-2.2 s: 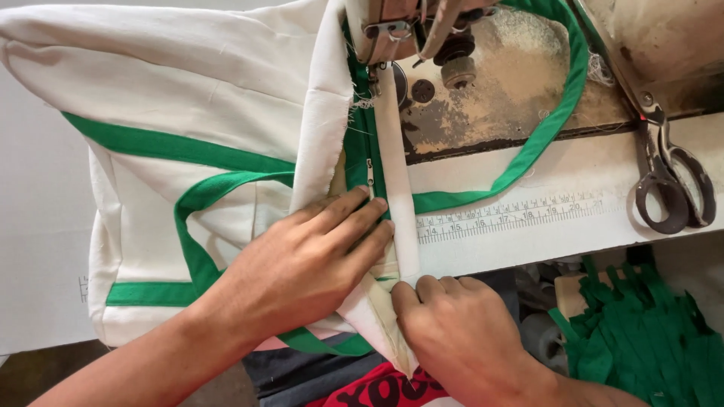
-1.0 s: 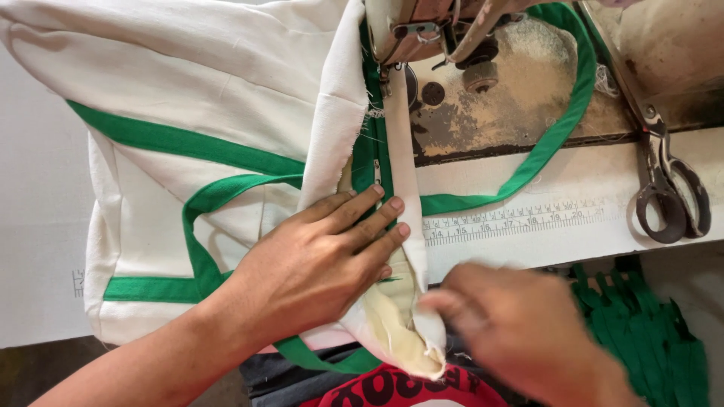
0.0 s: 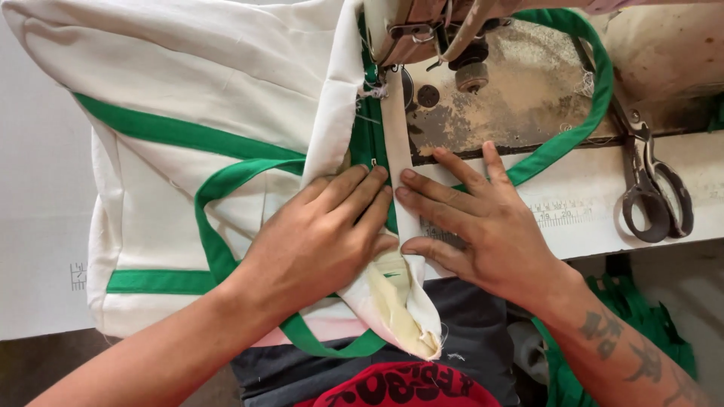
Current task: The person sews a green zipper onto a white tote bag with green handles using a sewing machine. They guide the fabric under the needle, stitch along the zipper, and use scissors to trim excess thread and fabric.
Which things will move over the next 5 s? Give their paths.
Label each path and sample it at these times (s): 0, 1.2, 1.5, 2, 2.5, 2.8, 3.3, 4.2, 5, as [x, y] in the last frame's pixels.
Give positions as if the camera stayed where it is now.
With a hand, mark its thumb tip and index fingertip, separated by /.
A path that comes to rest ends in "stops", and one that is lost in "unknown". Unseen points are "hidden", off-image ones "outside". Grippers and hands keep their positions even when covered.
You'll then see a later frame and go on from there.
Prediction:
white tote bag with green handles: [232, 170] [220, 111] [218, 96] [230, 94] [233, 99] [227, 93] [218, 63] [214, 52] [193, 117]
left hand: [395, 235]/[387, 187] [383, 177]/[382, 136] [380, 160]/[380, 121] [362, 178]/[385, 155] [357, 181]/[387, 151] [352, 182]/[385, 151] [354, 145]/[383, 115] [355, 109]/[377, 93] [409, 215]/[399, 185]
right hand: [408, 248]/[398, 191] [401, 195]/[384, 125] [399, 180]/[381, 109] [399, 173]/[397, 92] [397, 206]/[395, 155] [396, 217]/[388, 169] [398, 178]/[384, 133] [394, 156]/[381, 122] [402, 307]/[391, 272]

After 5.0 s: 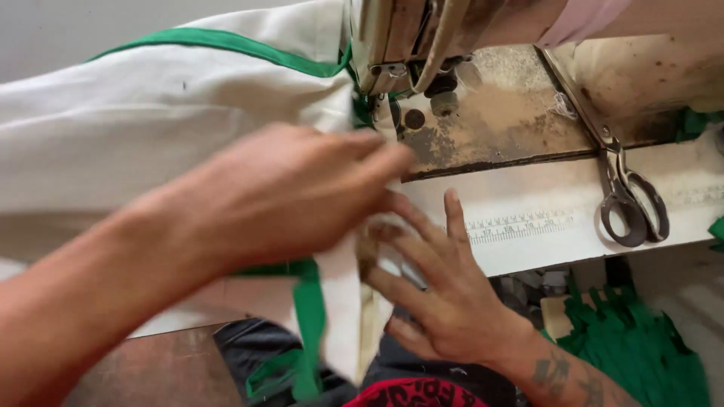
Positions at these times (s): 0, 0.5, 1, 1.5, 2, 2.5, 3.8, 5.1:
white tote bag with green handles: [204, 147] [206, 166] [187, 210] [219, 192] [215, 198] [217, 205] [216, 199] [212, 180]
left hand: [394, 226]/[384, 200] [168, 212]/[226, 195] [393, 204]/[392, 157] [367, 177]/[391, 134] [364, 187]/[372, 149] [374, 214]/[369, 139] [353, 170]/[373, 141] [344, 155]/[366, 114]
right hand: [394, 314]/[382, 282] [356, 308]/[363, 275] [403, 335]/[399, 324] [323, 384]/[375, 327] [461, 218]/[480, 190] [401, 203]/[413, 212] [387, 193]/[381, 147] [383, 167]/[379, 113]

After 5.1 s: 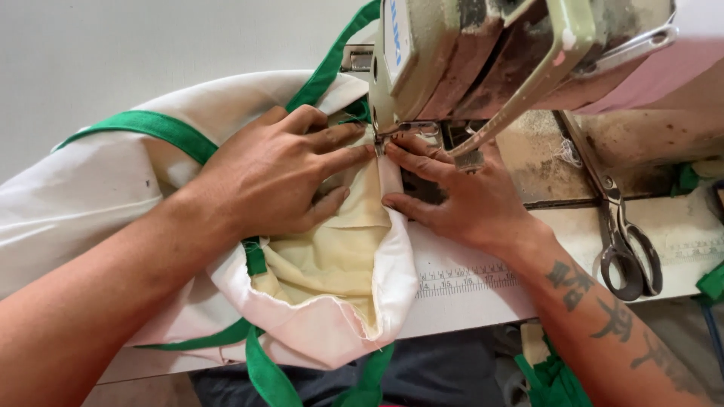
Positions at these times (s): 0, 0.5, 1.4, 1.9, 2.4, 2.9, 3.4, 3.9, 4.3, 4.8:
white tote bag with green handles: [204, 209] [197, 282] [264, 302] [295, 297] [273, 286] [264, 280] [271, 287] [278, 281] [262, 284] [257, 293]
large metal scissors: [612, 201] [612, 201] [612, 201] [612, 201] [612, 201] [612, 201] [603, 190] [617, 246] [488, 341] [486, 363]
left hand: [351, 186]/[376, 142] [349, 387]/outside outside/[179, 393] [377, 266]/[344, 208] [395, 263]/[389, 205] [379, 259]/[381, 210] [359, 250]/[380, 240] [401, 245]/[438, 223] [328, 231]/[342, 257] [380, 220]/[399, 183]
right hand: [389, 197]/[389, 140] outside/[394, 305] [530, 302]/[520, 235] [461, 276]/[463, 286] [449, 183]/[440, 157] [526, 261]/[537, 251] [611, 236]/[634, 209] [638, 309]/[637, 239] [536, 384]/[505, 345] outside/[497, 354]

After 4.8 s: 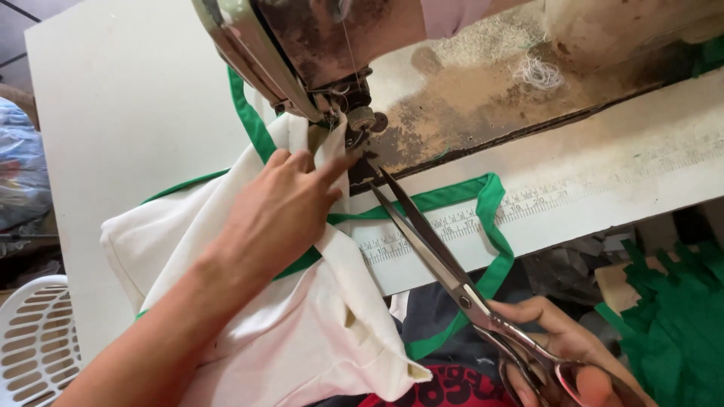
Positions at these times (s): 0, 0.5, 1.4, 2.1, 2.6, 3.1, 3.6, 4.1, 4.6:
white tote bag with green handles: [260, 277] [266, 281] [268, 279] [259, 279] [258, 282] [277, 281] [282, 290] [271, 285] [289, 273]
large metal scissors: [473, 308] [448, 313] [439, 300] [541, 268] [534, 67] [529, 80] stops
left hand: [338, 195]/[349, 157] [299, 182]/[321, 174] [299, 156]/[296, 159] [325, 240]/[321, 221] [319, 287]/[302, 245] [328, 257]/[285, 242] [338, 241]/[347, 215] [354, 270]/[367, 236] [146, 241]/[112, 204]
right hand: [537, 357]/[495, 299] [572, 357]/[473, 312] [542, 333]/[456, 296] [574, 350]/[566, 271] [563, 137]/[556, 92] [423, 301]/[446, 298] [447, 317]/[455, 327] [411, 321]/[405, 319] [439, 310]/[437, 311]

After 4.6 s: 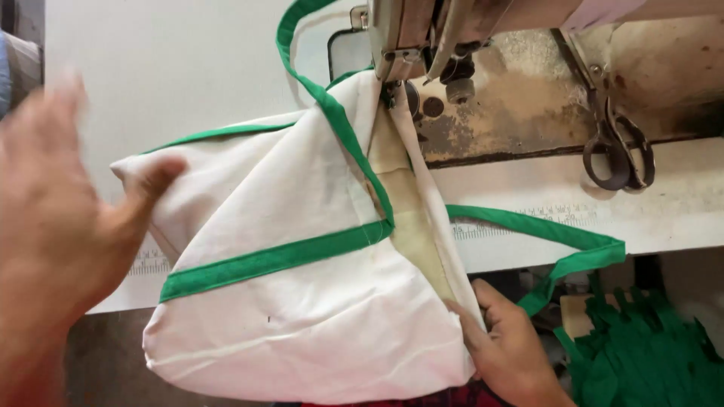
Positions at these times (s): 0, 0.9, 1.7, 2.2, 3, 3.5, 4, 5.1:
white tote bag with green handles: [300, 243] [292, 245] [274, 243] [270, 237] [279, 239] [277, 237] [271, 233] [262, 225]
left hand: [192, 169]/[160, 120] [374, 168]/[375, 125] [368, 204]/[399, 177] [366, 213]/[397, 190] [420, 197]/[423, 197] [413, 203]/[412, 207] [376, 225]/[404, 195] [377, 186]/[389, 168]
right hand: [450, 307]/[443, 308] [423, 310]/[416, 298] [435, 329]/[426, 329] [415, 339]/[411, 335] [429, 320]/[451, 330] [431, 341]/[442, 355] [419, 344]/[426, 358] [405, 222]/[399, 159]

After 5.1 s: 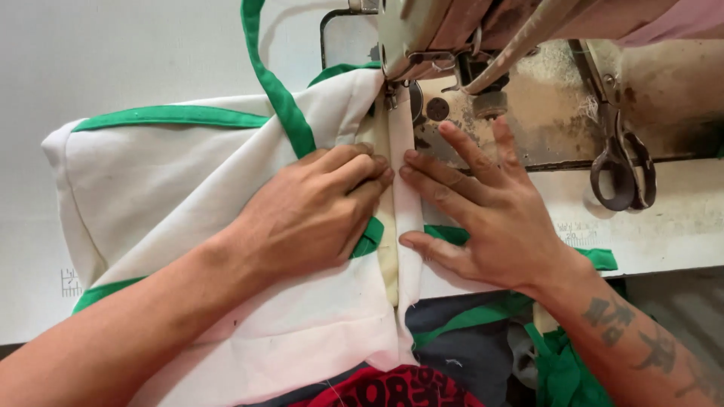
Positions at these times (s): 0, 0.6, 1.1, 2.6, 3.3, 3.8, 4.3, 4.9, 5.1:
white tote bag with green handles: [238, 243] [234, 246] [235, 224] [248, 241] [251, 237] [279, 221] [307, 263] [291, 267] [294, 266]
left hand: [375, 201]/[387, 178] [380, 208]/[393, 171] [378, 186]/[392, 145] [390, 233]/[398, 208] [389, 233]/[400, 205] [439, 153]/[435, 163] [416, 218]/[417, 200] [406, 223]/[419, 198] [407, 191]/[432, 180]
right hand: [402, 239]/[400, 170] [400, 238]/[397, 172] [402, 220]/[397, 155] [413, 283]/[417, 304] [404, 327]/[434, 305] [428, 275]/[454, 241] [510, 284]/[524, 278] [454, 320]/[447, 296] [446, 323]/[467, 274]

